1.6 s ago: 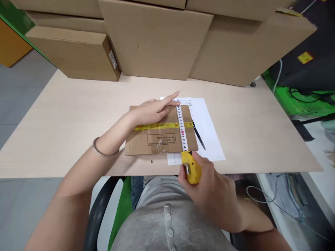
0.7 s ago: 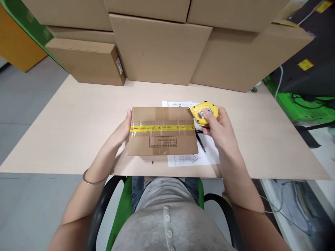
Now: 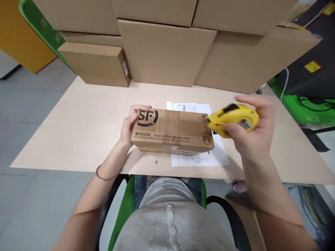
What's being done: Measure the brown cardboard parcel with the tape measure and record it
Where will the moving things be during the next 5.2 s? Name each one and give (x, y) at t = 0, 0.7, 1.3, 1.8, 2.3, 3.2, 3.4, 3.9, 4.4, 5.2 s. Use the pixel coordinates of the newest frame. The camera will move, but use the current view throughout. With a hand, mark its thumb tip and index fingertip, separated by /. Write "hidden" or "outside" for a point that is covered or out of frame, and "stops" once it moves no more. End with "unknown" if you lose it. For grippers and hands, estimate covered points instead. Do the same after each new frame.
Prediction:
yellow tape measure: (205, 117) (200, 121) (233, 125) (210, 109) (165, 137) (165, 130) stops
black pen: hidden hidden hidden hidden hidden (201, 139) (220, 136) (231, 161) stops
left hand: (135, 114)/(145, 111) (137, 119)/(144, 113) (125, 117)/(144, 112) (138, 153)/(144, 109) (145, 109)/(144, 117) stops

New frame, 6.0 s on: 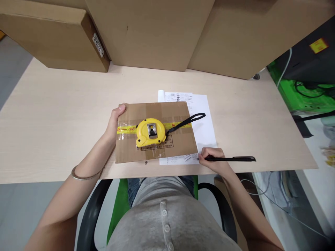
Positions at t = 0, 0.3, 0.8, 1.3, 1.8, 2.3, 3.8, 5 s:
yellow tape measure: (151, 132) (151, 132) (151, 132) (151, 132) (151, 132) (152, 136) (209, 120) (184, 99)
black pen: (228, 159) (229, 158) (229, 157) (216, 134) (202, 136) stops
left hand: (124, 103)/(127, 113) (123, 103)/(127, 113) (123, 104)/(127, 113) (125, 104)/(129, 112) (120, 104)/(133, 108) (119, 118)/(129, 107) (122, 130)/(129, 113) (167, 120)/(169, 85)
right hand: (198, 156)/(208, 163) (198, 155)/(208, 162) (198, 156)/(208, 162) (202, 140)/(212, 151) (210, 124)/(216, 133) (146, 151)/(146, 125) (198, 130)/(197, 116) (176, 103)/(184, 86)

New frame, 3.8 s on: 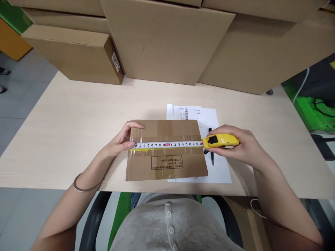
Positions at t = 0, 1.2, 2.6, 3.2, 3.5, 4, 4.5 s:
brown cardboard parcel with yellow tape: (166, 149) (166, 148) (167, 150) (167, 146) (170, 137) stops
yellow tape measure: (221, 141) (196, 118) (201, 126) (228, 142) (233, 168) (151, 122) (200, 123)
left hand: (134, 145)/(141, 128) (179, 139)/(182, 104) (179, 141)/(189, 105) (117, 115)/(142, 112) (131, 139)/(134, 121) (101, 123)/(132, 120) (127, 134)/(134, 122)
right hand: (209, 150)/(210, 136) (188, 121)/(197, 106) (193, 132)/(204, 124) (222, 141)/(222, 145) (217, 173)/(221, 164) (139, 144)/(124, 114) (191, 139)/(186, 120)

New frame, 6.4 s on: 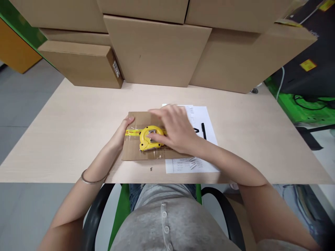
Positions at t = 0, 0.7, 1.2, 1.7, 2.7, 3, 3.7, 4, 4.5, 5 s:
black pen: (204, 132) (225, 137) (230, 165) (229, 166) (231, 165) (233, 165) (233, 163) (232, 163) (230, 160) (207, 140)
right hand: (147, 134)/(151, 115) (212, 144)/(213, 148) (200, 165)/(211, 172) (201, 164)/(213, 171) (203, 164)/(214, 171) (203, 163)/(215, 170) (203, 162)/(216, 170) (203, 163)/(217, 170) (202, 163)/(217, 169) (204, 143)/(212, 155)

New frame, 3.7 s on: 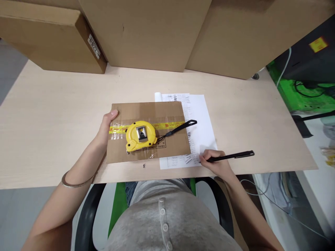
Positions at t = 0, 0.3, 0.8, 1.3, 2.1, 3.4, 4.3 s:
yellow tape measure: (141, 136) (141, 136) (141, 136) (141, 136) (127, 135) (202, 121) (176, 107)
black pen: (228, 156) (227, 157) (225, 154) (202, 133) (197, 136) stops
left hand: (118, 110)/(130, 115) (117, 109)/(130, 115) (117, 109)/(130, 115) (117, 110)/(129, 112) (95, 115)/(122, 114) (112, 127)/(122, 117) (97, 113)/(121, 109)
right hand: (197, 156)/(211, 164) (197, 157)/(212, 164) (196, 157)/(211, 163) (199, 136)/(207, 148) (129, 147)/(115, 123) (193, 130)/(193, 118) (161, 118)/(170, 104)

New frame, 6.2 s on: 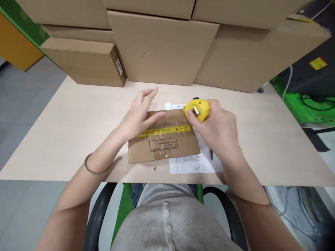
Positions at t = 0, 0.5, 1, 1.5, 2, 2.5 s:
yellow tape measure: (197, 110) (219, 140) (232, 143) (126, 121) (224, 125) (223, 124)
left hand: (164, 117)/(159, 91) (113, 108)/(131, 103) (122, 128)/(129, 115) (113, 118)/(126, 117) (121, 125)/(127, 118) (120, 124)/(128, 118)
right hand: (189, 111)/(200, 108) (213, 137)/(211, 135) (223, 151)/(230, 128) (123, 128)/(114, 123) (214, 135)/(213, 118) (213, 134)/(212, 119)

